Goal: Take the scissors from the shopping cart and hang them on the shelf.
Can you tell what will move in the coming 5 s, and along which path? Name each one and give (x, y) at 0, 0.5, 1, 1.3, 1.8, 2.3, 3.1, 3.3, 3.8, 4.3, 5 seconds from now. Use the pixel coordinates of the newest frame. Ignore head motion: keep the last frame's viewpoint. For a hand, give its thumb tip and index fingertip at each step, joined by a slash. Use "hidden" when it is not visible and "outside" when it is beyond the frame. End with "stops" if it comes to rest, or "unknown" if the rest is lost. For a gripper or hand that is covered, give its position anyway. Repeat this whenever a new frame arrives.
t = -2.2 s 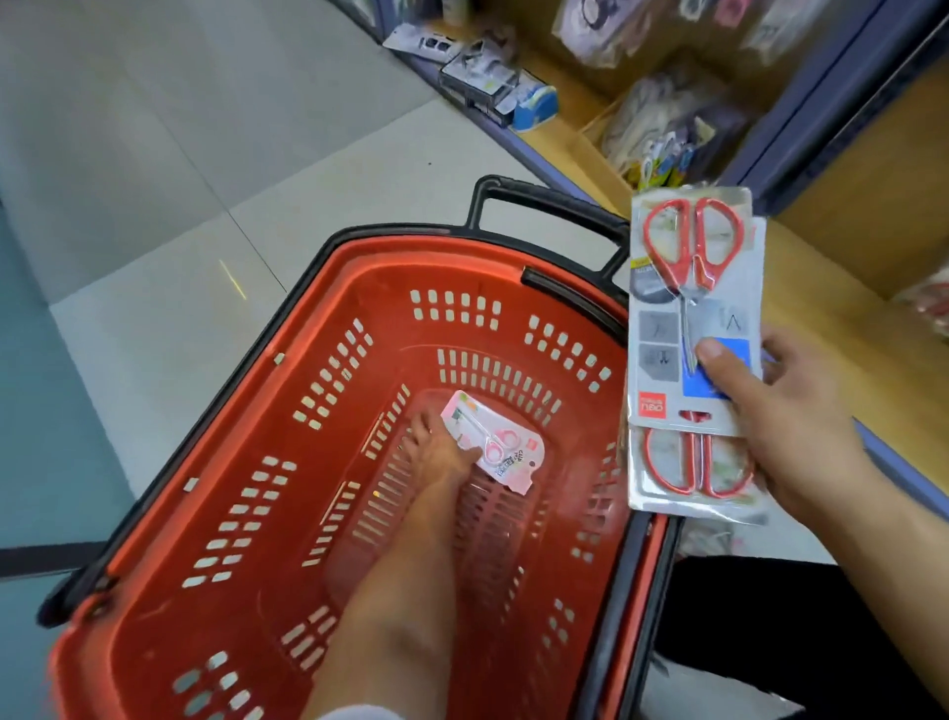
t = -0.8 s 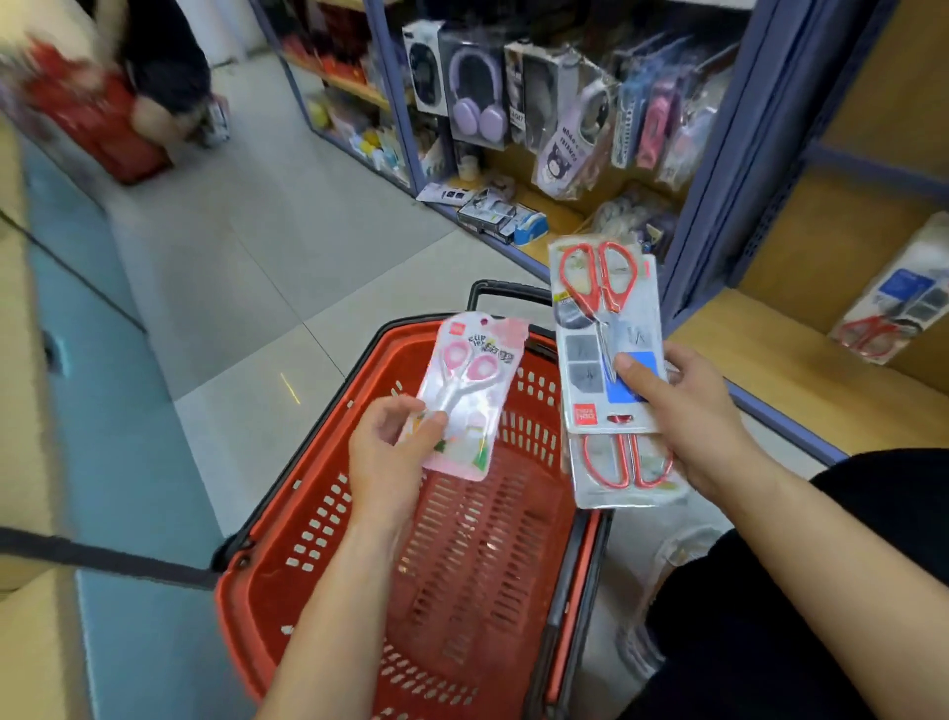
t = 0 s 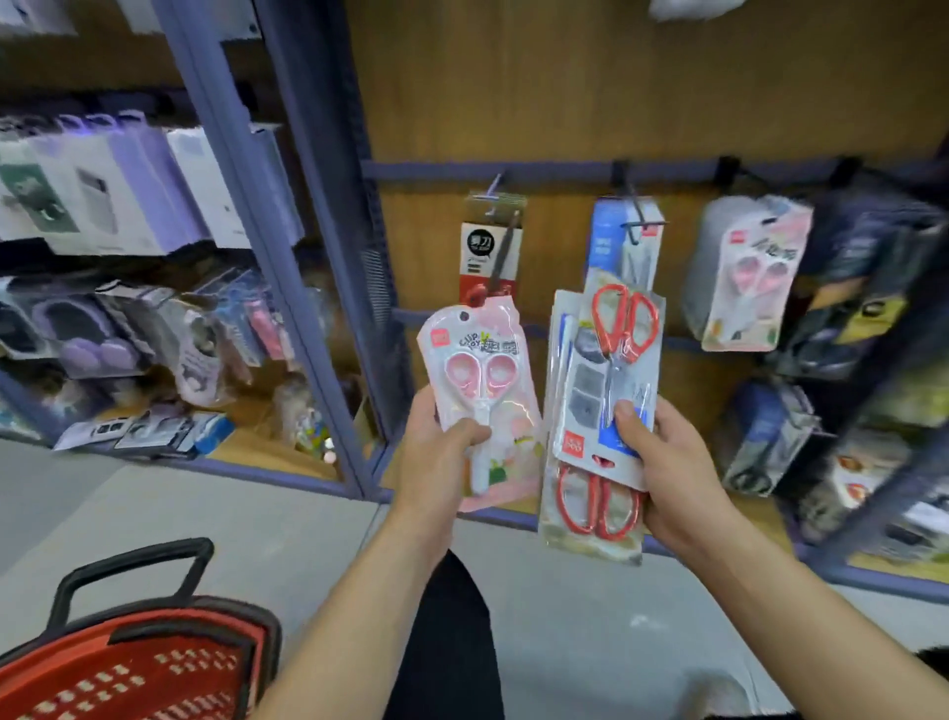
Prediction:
pink scissors pack: (482, 404) (630, 443) (683, 449) (706, 446) (708, 449) (733, 435) (761, 289) (750, 285) (737, 269) stops
red-handled scissors pack: (612, 379) (696, 409) (703, 422) (699, 423) (666, 423) (643, 424) (611, 351) (608, 347) (609, 354) (613, 352) (639, 368)
red-handled scissors pack: (593, 482) (678, 536) (678, 529) (694, 534) (675, 532) (661, 518) (609, 439) (608, 433) (609, 441) (618, 444) (571, 411)
left hand: (481, 433)/(473, 389) (629, 438)/(633, 423) (649, 419)/(659, 414) (681, 433)/(658, 410) (671, 440)/(651, 424) (649, 439)/(632, 425) (607, 369)/(593, 348) (606, 365)/(591, 343) (606, 370)/(589, 350) (611, 369)/(596, 349) (562, 368)/(558, 348)
right hand: (617, 401)/(603, 392) (688, 450)/(684, 433) (688, 452)/(690, 434) (714, 457)/(734, 456) (721, 452)/(721, 455) (740, 438)/(723, 439) (773, 297)/(764, 303) (755, 291)/(745, 303) (737, 292)/(747, 311) (629, 387)/(643, 376) (679, 390)/(670, 371)

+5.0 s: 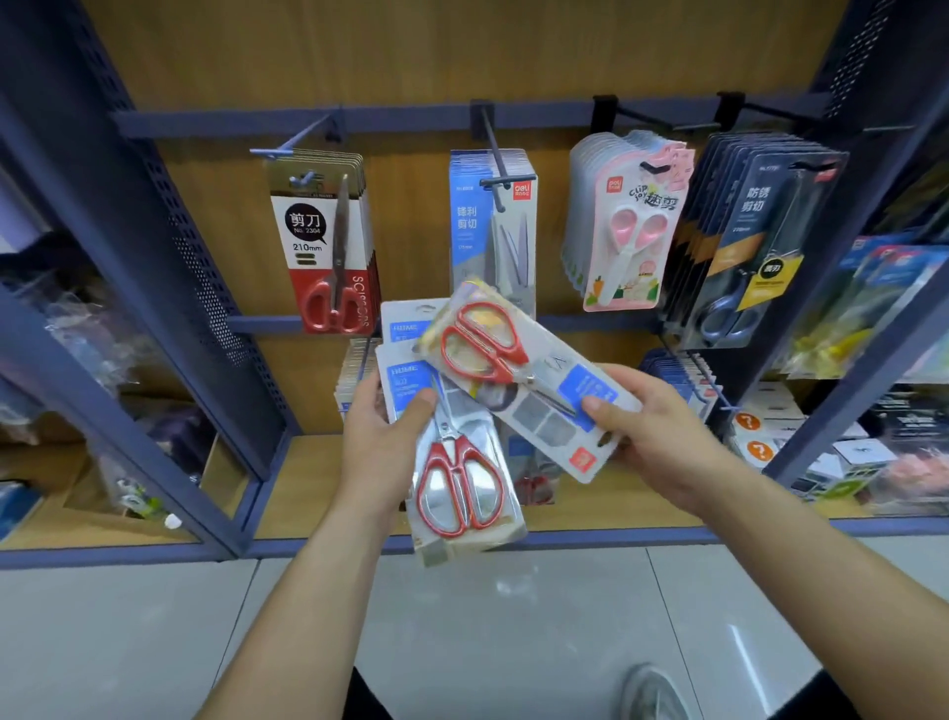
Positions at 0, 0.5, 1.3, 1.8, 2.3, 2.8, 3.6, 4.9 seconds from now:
red-handled scissors pack: (526, 380) (573, 466) (512, 455) (508, 464) (481, 546) (375, 476) (356, 432) (356, 432)
red-handled scissors pack: (448, 448) (472, 463) (439, 441) (434, 478) (309, 493) (257, 492) (261, 490) (409, 493)
red-handled scissors pack: (415, 324) (514, 349) (478, 344) (443, 376) (297, 392) (213, 393) (227, 397) (224, 447)
left hand: (428, 390)/(420, 364) (473, 413)/(459, 377) (476, 404)/(447, 374) (433, 421)/(430, 400) (299, 434)/(295, 412) (240, 427)/(232, 415) (242, 426)/(234, 420) (245, 431)/(226, 412)
right hand: (578, 401)/(566, 377) (598, 379)/(615, 394) (527, 473)/(548, 444) (522, 483)/(532, 451) (498, 559)/(500, 538) (393, 493)/(394, 484) (403, 477)/(410, 465) (416, 501)/(421, 493)

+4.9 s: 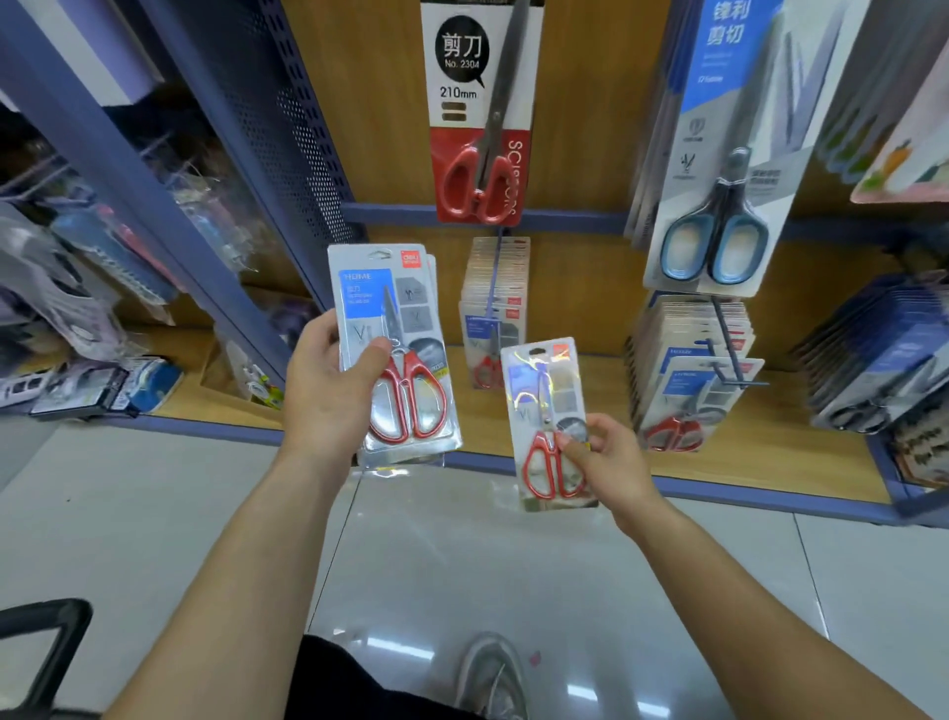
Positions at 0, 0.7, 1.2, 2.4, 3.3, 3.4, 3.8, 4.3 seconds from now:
red-handled scissors pack: (547, 423) (499, 365) (501, 319) hidden hidden hidden hidden hidden
red-handled scissors pack: (393, 352) (394, 338) (421, 346) (482, 366) (487, 317) (487, 317) (487, 317) hidden
red-handled scissors pack: hidden hidden hidden (403, 353) (413, 356) (432, 361) (502, 425) (501, 370)
left hand: (382, 332)/(360, 306) (389, 332)/(365, 309) (428, 346)/(401, 315) (390, 326)/(381, 320) (402, 325)/(391, 333) (423, 333)/(414, 341) (448, 381)/(428, 367) (448, 383)/(435, 364)
right hand: (556, 433)/(562, 425) (512, 371)/(513, 385) (477, 370)/(469, 384) (507, 395)/(514, 395) (511, 367)/(518, 368) (497, 363)/(486, 370) (513, 438)/(517, 417) (512, 375)/(516, 363)

